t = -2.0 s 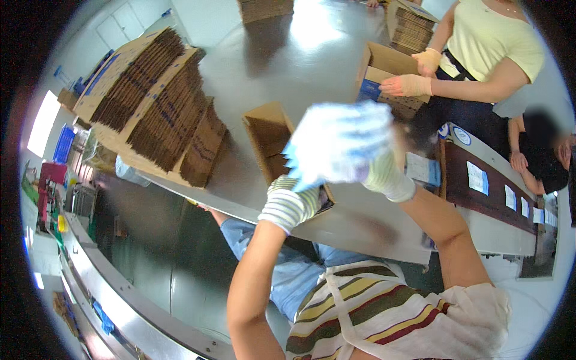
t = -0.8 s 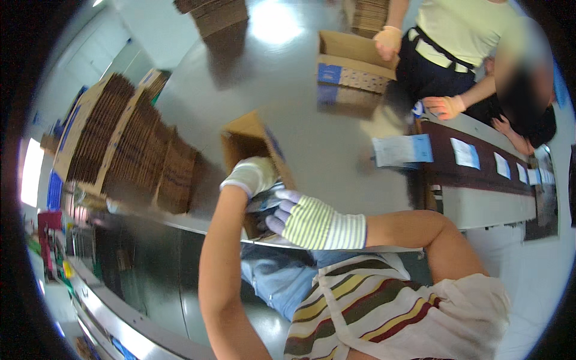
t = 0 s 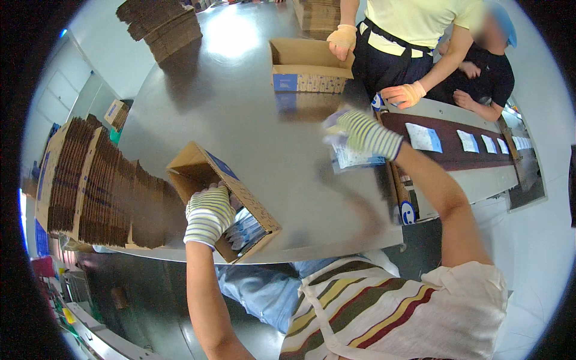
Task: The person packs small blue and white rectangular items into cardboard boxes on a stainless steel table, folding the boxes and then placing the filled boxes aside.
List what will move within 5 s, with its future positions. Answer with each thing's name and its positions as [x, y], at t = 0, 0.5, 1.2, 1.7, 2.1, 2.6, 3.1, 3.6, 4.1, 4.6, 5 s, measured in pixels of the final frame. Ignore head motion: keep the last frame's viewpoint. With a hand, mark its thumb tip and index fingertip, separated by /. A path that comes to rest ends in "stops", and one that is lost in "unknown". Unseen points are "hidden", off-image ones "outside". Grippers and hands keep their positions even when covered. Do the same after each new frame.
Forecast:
cardboard box with blue label: [223, 202] [223, 202] [223, 202] [223, 202] [223, 202] [223, 202] [223, 202] [223, 202] [251, 198] [220, 55] [220, 13]
bunch of blue and white packets: [357, 153] [363, 147] [207, 142] [206, 166] [222, 176] [222, 176] [222, 176] [222, 176] [222, 176] hidden hidden
left hand: [237, 194]/[225, 187] [238, 194]/[226, 187] [246, 194]/[236, 187] [256, 197]/[244, 191] [255, 206]/[249, 199] [258, 213]/[247, 202] [255, 216]/[244, 207] [251, 209]/[245, 201] [252, 213]/[247, 191] [200, 250]/[191, 229] [72, 191]/[52, 172]
right hand: [336, 142]/[333, 129] [373, 139]/[359, 128] [217, 172]/[194, 141] [212, 181]/[195, 142] [246, 226]/[236, 205] [259, 258]/[263, 254] [257, 262]/[260, 256] [256, 264]/[253, 252] [262, 261]/[249, 255] [226, 125]/[220, 95] [270, 210]/[264, 190]

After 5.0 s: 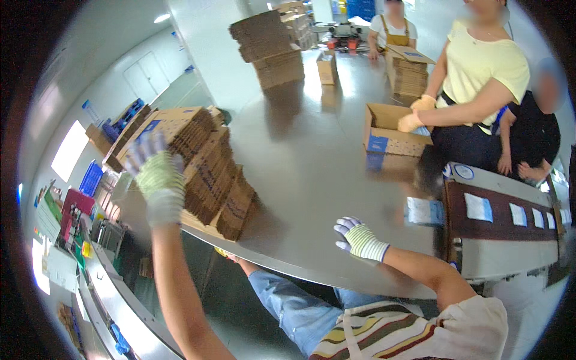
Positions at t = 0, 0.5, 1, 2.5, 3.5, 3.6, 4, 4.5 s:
cardboard box with blue label: [162, 130] [164, 134] [308, 151] [305, 226] [311, 221] [302, 230] [308, 236] [320, 234]
left hand: [175, 163]/[160, 138] [165, 180]/[153, 155] [237, 222]/[226, 208] [310, 231]/[292, 238] [319, 258]/[310, 242] [318, 267]/[320, 253] [266, 288]/[251, 269] [335, 281]/[322, 277]
right hand: [338, 244]/[337, 226] [339, 246]/[338, 230] [381, 158]/[379, 145] [338, 221]/[350, 215] [313, 237]/[317, 207] [304, 250]/[304, 226] [311, 265]/[313, 246] [328, 214]/[325, 217]

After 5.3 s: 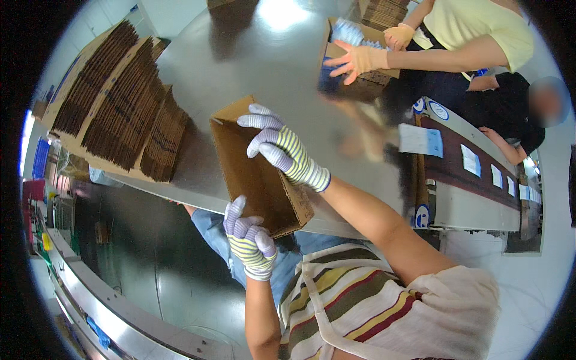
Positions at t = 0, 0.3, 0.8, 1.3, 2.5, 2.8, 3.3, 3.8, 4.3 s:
cardboard box with blue label: [259, 169] [264, 166] [263, 159] [267, 152] [276, 152] [265, 153] [265, 155] [290, 140] [290, 140]
bunch of blue and white packets: hidden [398, 145] [398, 145] [398, 145] [387, 145] [367, 170] [247, 138] [282, 171] [270, 200]
left hand: [261, 228]/[264, 233] [268, 225]/[265, 236] [258, 211]/[255, 215] [257, 206]/[256, 206] [256, 205]/[254, 206] [248, 204]/[238, 190] [258, 203]/[256, 199] [253, 142]/[255, 129] [286, 185]/[276, 171]
right hand: [262, 148]/[256, 154] [270, 144]/[263, 150] [264, 135]/[257, 138] [341, 169]/[341, 151] [396, 143]/[390, 130] [371, 179]/[368, 157] [272, 157]/[252, 140] [305, 180]/[282, 137] [299, 221]/[294, 172]

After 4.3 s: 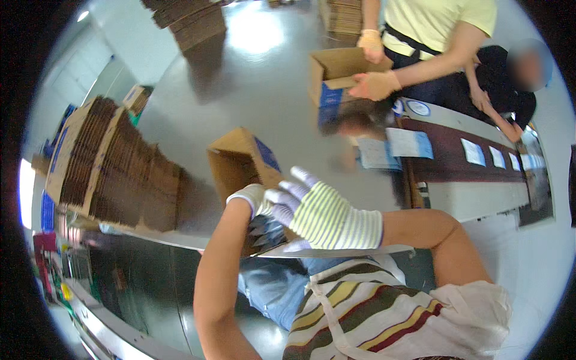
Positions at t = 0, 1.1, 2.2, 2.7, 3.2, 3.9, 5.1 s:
bunch of blue and white packets: [266, 230] hidden hidden hidden hidden [281, 236] [281, 236]
bunch of blue and white packets: [379, 154] [379, 154] [377, 155] [343, 178] [251, 167] [253, 214] [274, 213]
left hand: [276, 215]/[267, 203] [287, 207]/[275, 204] [286, 206]/[275, 204] [290, 200]/[282, 199] [292, 204]/[285, 199] [265, 190]/[262, 189] [272, 191]/[262, 192]
right hand: [287, 246]/[274, 204] outside [387, 154]/[381, 142] [350, 202]/[342, 171] [270, 180]/[262, 146] [275, 239]/[271, 232] [393, 141]/[381, 129]

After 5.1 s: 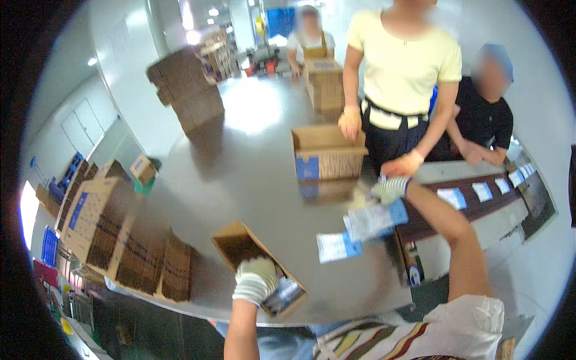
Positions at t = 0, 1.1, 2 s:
bunch of blue and white packets: [367, 225] [264, 234] [250, 253]
left hand: [275, 271]/[267, 272] [275, 256]/[271, 242] [298, 270]/[298, 262]
right hand: [381, 209]/[369, 200] [265, 253]/[248, 248] [277, 302]/[268, 279]

